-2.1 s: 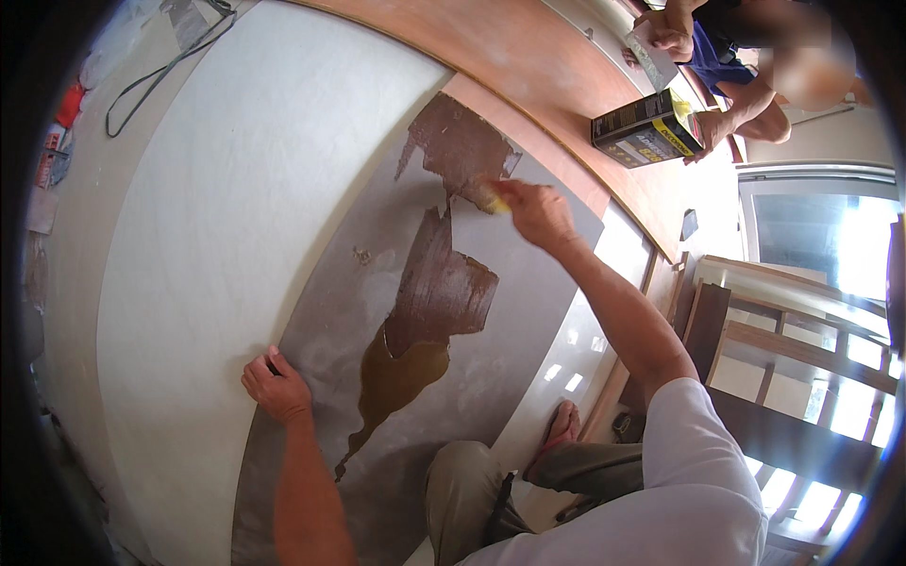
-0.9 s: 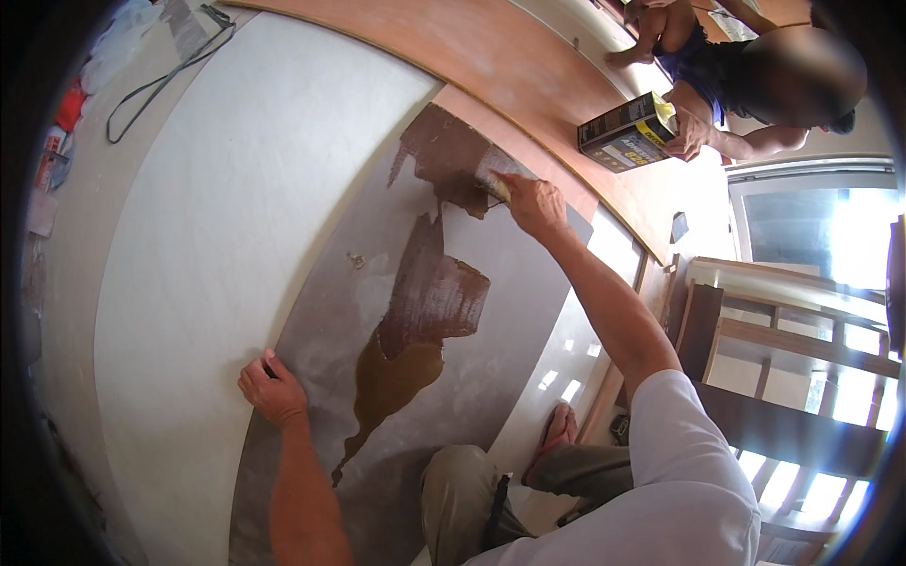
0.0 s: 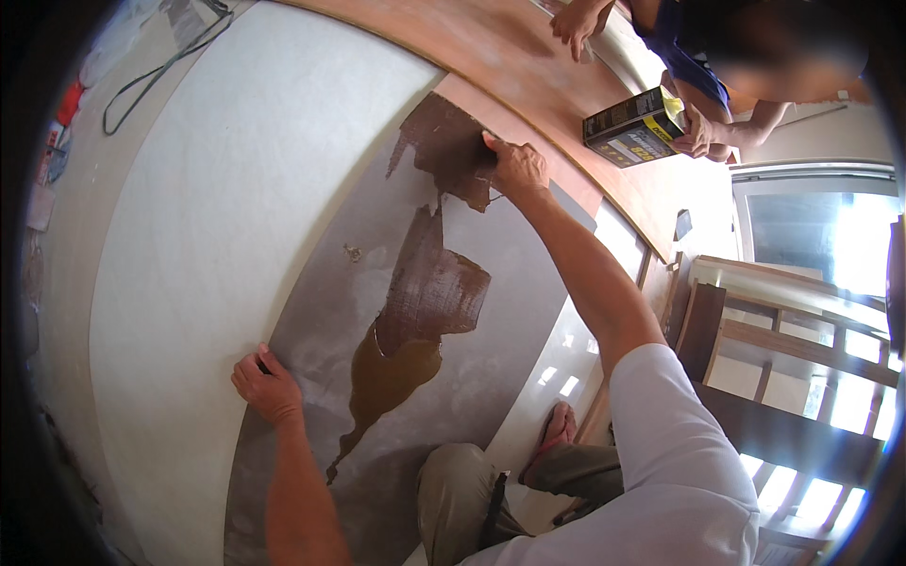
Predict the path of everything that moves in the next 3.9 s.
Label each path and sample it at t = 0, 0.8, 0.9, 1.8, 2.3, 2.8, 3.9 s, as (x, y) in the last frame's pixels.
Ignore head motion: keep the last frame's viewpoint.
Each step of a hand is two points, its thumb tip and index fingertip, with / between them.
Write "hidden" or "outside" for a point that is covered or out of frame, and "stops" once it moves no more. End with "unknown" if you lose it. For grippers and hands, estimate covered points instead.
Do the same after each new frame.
red plastic glue spreader: (490, 147) (519, 169) (518, 169) (550, 209) (536, 184) (532, 260) (528, 198)
right hand: (496, 162)/(485, 145) (530, 182)/(524, 168) (528, 183)/(522, 169) (558, 223)/(548, 208) (545, 202)/(540, 184) (548, 270)/(536, 256) (543, 212)/(541, 200)

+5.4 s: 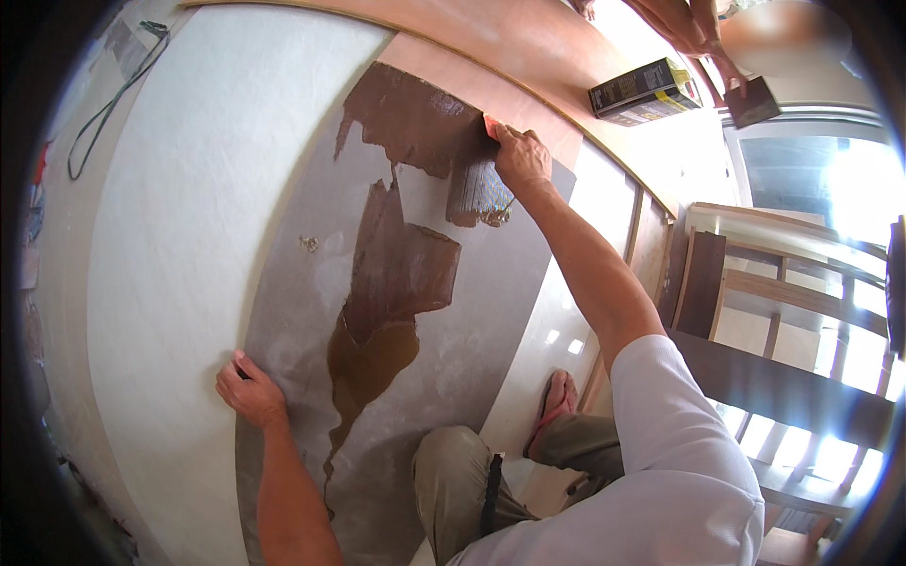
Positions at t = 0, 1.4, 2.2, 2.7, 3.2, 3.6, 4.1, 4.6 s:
red plastic glue spreader: (493, 129) (357, 368) (545, 180) (544, 168) (543, 173) (551, 193) (547, 173) (549, 170)
right hand: (503, 146)/(499, 133) (386, 364)/(366, 352) (560, 196)/(556, 176) (556, 188)/(551, 167) (558, 195)/(546, 175) (565, 213)/(558, 191) (558, 192)/(555, 171) (559, 192)/(556, 172)

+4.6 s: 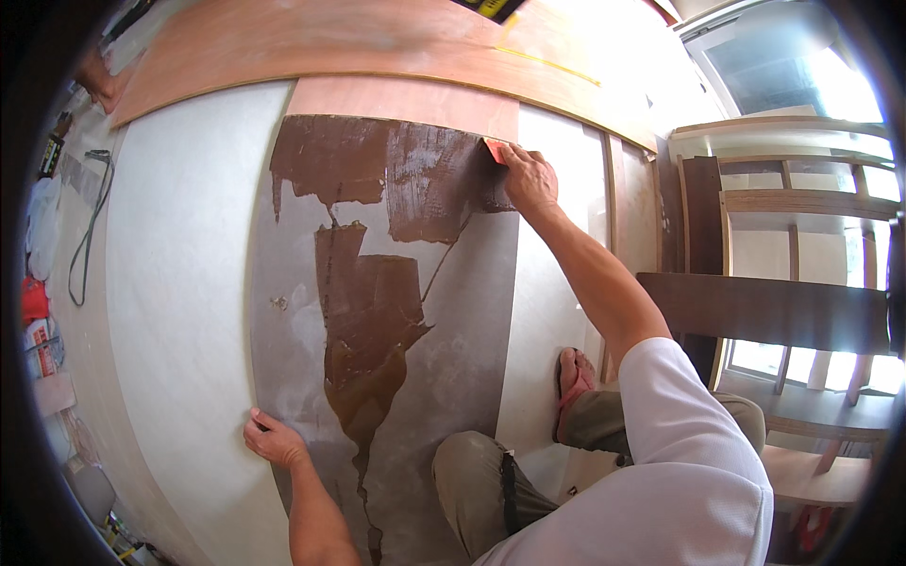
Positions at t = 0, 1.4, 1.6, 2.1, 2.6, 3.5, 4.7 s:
red plastic glue spreader: (495, 150) (471, 228) (500, 169) (489, 211) (473, 199) (394, 376) (288, 160)
right hand: (513, 169)/(503, 149) (504, 234)/(480, 214) (519, 173)/(500, 164) (519, 228)/(495, 210) (503, 219)/(478, 201) (423, 369)/(409, 358) (294, 164)/(305, 158)

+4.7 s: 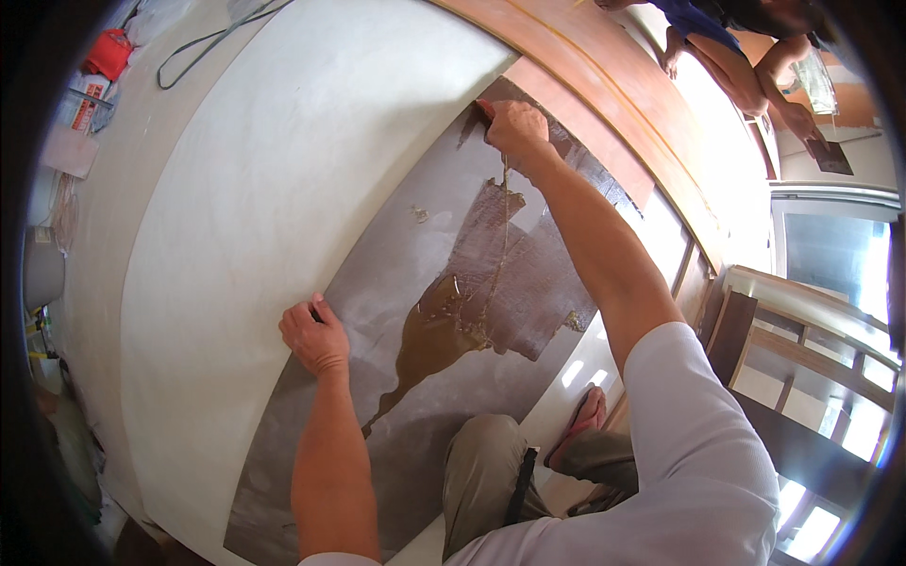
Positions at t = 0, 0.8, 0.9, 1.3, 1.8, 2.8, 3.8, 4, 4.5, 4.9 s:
red plastic glue spreader: (486, 109) (434, 185) (390, 257) (548, 138) (531, 197) (456, 291) (447, 220) (432, 182) (350, 315) (443, 146)
left hand: (318, 294)/(311, 309) (318, 293)/(312, 307) (318, 293)/(312, 307) (318, 291)/(312, 304) (313, 292)/(306, 306) (280, 451)/(264, 430) (318, 450)/(279, 447) (316, 443)/(278, 442) (316, 449)/(278, 451) (318, 450)/(277, 453)
right hand: (492, 116)/(496, 117) (453, 203)/(438, 190) (422, 257)/(402, 241) (548, 155)/(537, 138) (547, 208)/(531, 192) (471, 303)/(463, 288) (446, 231)/(456, 213) (436, 193)/(444, 181) (375, 304)/(354, 292) (442, 151)/(456, 149)

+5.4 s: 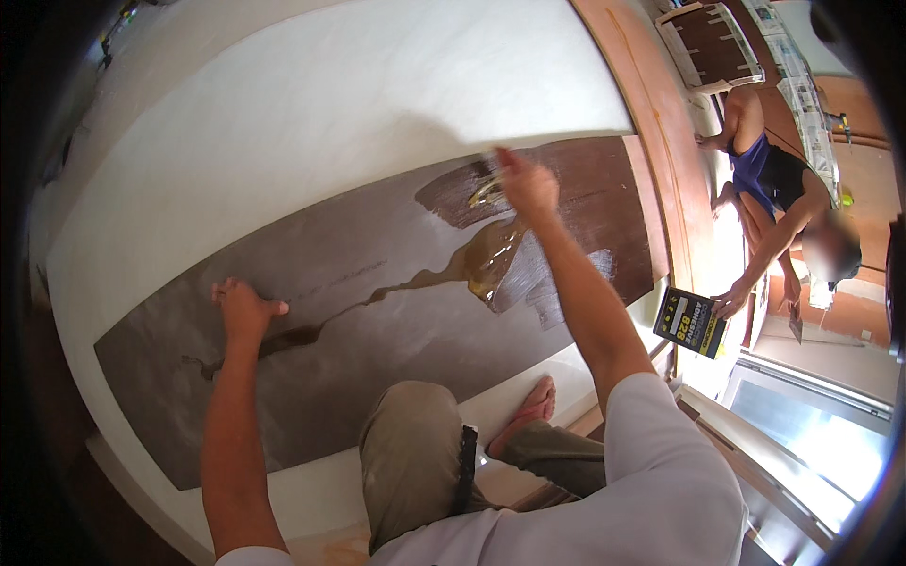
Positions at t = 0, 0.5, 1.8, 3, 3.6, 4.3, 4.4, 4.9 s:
red plastic glue spreader: (504, 160) (552, 153) (556, 146) (538, 153) (530, 153) (517, 171) (528, 160) (529, 156)
left hand: (279, 310)/(240, 290) (284, 309)/(236, 285) (283, 298)/(235, 271) (281, 304)/(232, 277) stops
right hand: (508, 167)/(510, 166) (543, 166)/(544, 164) (552, 156)/(553, 153) (551, 165)/(538, 150) (533, 170)/(531, 151) (518, 178)/(523, 182) (527, 164)/(532, 171) (531, 163)/(535, 166)

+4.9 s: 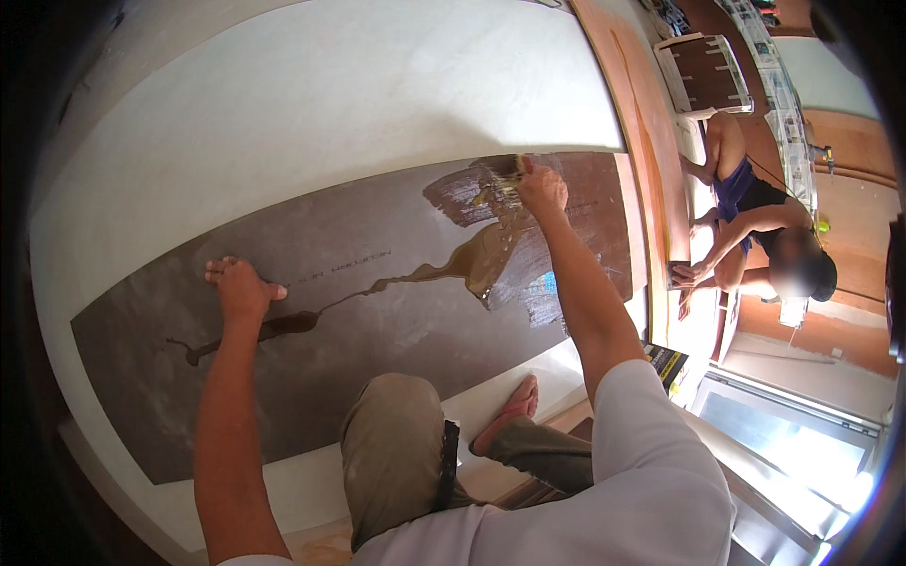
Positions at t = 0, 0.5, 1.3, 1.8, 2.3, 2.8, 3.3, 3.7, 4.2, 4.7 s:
red plastic glue spreader: (522, 166) (518, 167) (434, 201) (434, 187) (477, 160) (451, 213) (457, 180) (489, 167) (405, 181) (387, 196)
right hand: (525, 173)/(527, 176) (522, 169)/(526, 171) (445, 204)/(450, 205) (446, 186)/(450, 181) (465, 171)/(472, 170) (468, 213)/(468, 208) (459, 179)/(465, 182) (485, 175)/(488, 175) (414, 192)/(419, 186) (411, 201)/(406, 191)

